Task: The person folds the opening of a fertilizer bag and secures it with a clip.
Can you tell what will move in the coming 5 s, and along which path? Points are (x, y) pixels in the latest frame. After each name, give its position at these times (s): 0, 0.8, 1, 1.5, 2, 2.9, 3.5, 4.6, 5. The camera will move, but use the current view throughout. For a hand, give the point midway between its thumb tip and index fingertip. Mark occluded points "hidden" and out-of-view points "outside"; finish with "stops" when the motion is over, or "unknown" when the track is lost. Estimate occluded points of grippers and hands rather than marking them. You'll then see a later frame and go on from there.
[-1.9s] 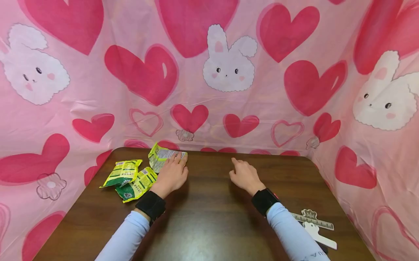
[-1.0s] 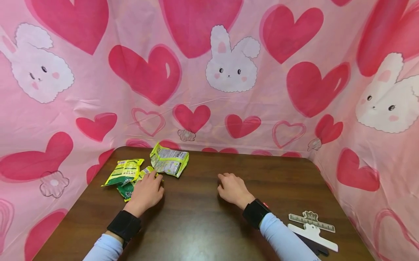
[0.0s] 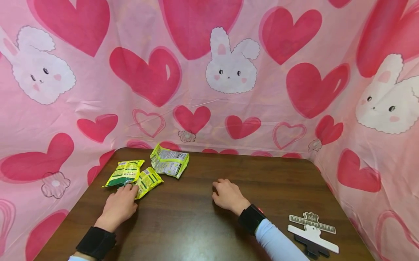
small yellow-green fertilizer bag: (143, 183) (145, 184) (146, 184) (148, 186) (150, 187) (154, 186) (162, 188) (172, 193) (182, 194)
left hand: (133, 201) (136, 203) (139, 202) (149, 205) (144, 206) (155, 206) (165, 207) (176, 213) (183, 215)
right hand: (210, 191) (207, 195) (206, 196) (203, 198) (201, 200) (199, 202) (198, 202) (196, 207) (197, 209)

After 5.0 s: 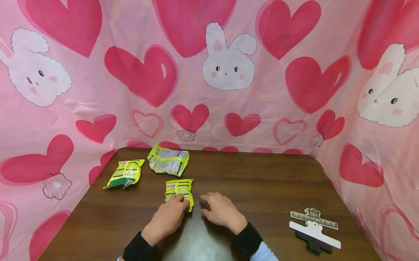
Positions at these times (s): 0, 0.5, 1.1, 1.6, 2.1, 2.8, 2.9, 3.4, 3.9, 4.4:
small yellow-green fertilizer bag: (179, 194) (192, 195) (196, 195) (197, 194) (199, 197) (202, 197) (202, 197) (204, 196) (208, 197) (206, 201)
left hand: (184, 214) (193, 215) (199, 213) (197, 214) (193, 216) (194, 212) (195, 211) (195, 206) (197, 199) (199, 196)
right hand: (197, 207) (197, 213) (200, 213) (201, 213) (203, 215) (205, 210) (206, 209) (207, 205) (209, 200) (211, 196)

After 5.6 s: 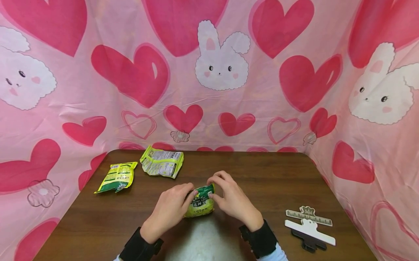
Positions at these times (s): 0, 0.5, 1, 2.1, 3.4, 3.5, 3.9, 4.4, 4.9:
right hand: (204, 193) (203, 196) (202, 198) (201, 202) (196, 201) (197, 201) (201, 201) (203, 202) (205, 202)

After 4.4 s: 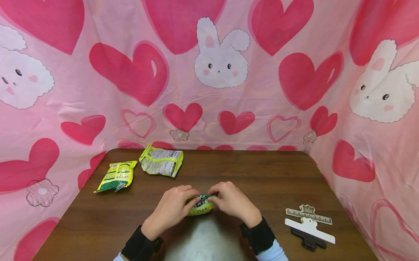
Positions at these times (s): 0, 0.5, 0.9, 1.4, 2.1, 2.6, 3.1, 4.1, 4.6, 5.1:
small yellow-green fertilizer bag: (201, 205) (199, 205) (198, 205) (198, 205) (198, 205) (200, 206) (202, 207) (209, 206) stops
left hand: (197, 201) (192, 202) (191, 203) (191, 203) (192, 203) (192, 204) (194, 207) (198, 217) (200, 219) (201, 220)
right hand: (203, 201) (205, 201) (205, 201) (206, 201) (205, 202) (204, 203) (206, 205) (223, 211) (233, 217) (253, 222)

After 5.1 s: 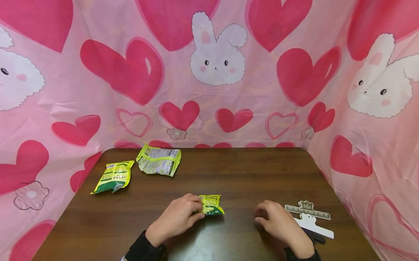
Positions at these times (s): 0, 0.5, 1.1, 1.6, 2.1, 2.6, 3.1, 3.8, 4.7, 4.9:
black bag clip: (312, 236) (306, 234) (299, 231) (291, 230) (283, 228) (277, 229) (272, 230) (259, 224) (256, 225) (254, 223)
right hand: (252, 220) (275, 229) (296, 236) (286, 236) (276, 234) (272, 235) (266, 236) (251, 227) stops

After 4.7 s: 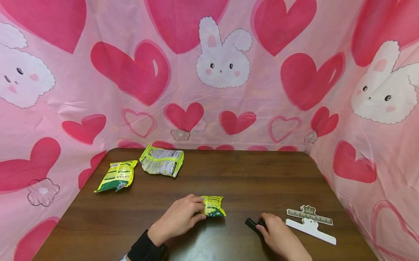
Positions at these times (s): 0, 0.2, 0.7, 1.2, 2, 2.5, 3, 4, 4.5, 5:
small yellow-green fertilizer bag: (212, 206) (212, 206) (212, 206) (212, 206) (210, 204) (211, 208) (210, 212) (210, 214) (209, 214) (207, 210)
black bag clip: (258, 227) (256, 226) (250, 215) (244, 209) (230, 206) (226, 206) (223, 208) stops
left hand: (202, 220) (202, 220) (201, 219) (202, 219) (203, 210) (203, 209) (203, 209) (203, 211) (202, 211) (196, 212)
right hand: (254, 228) (251, 229) (244, 219) (239, 214) (226, 212) (224, 211) (221, 213) (218, 214) stops

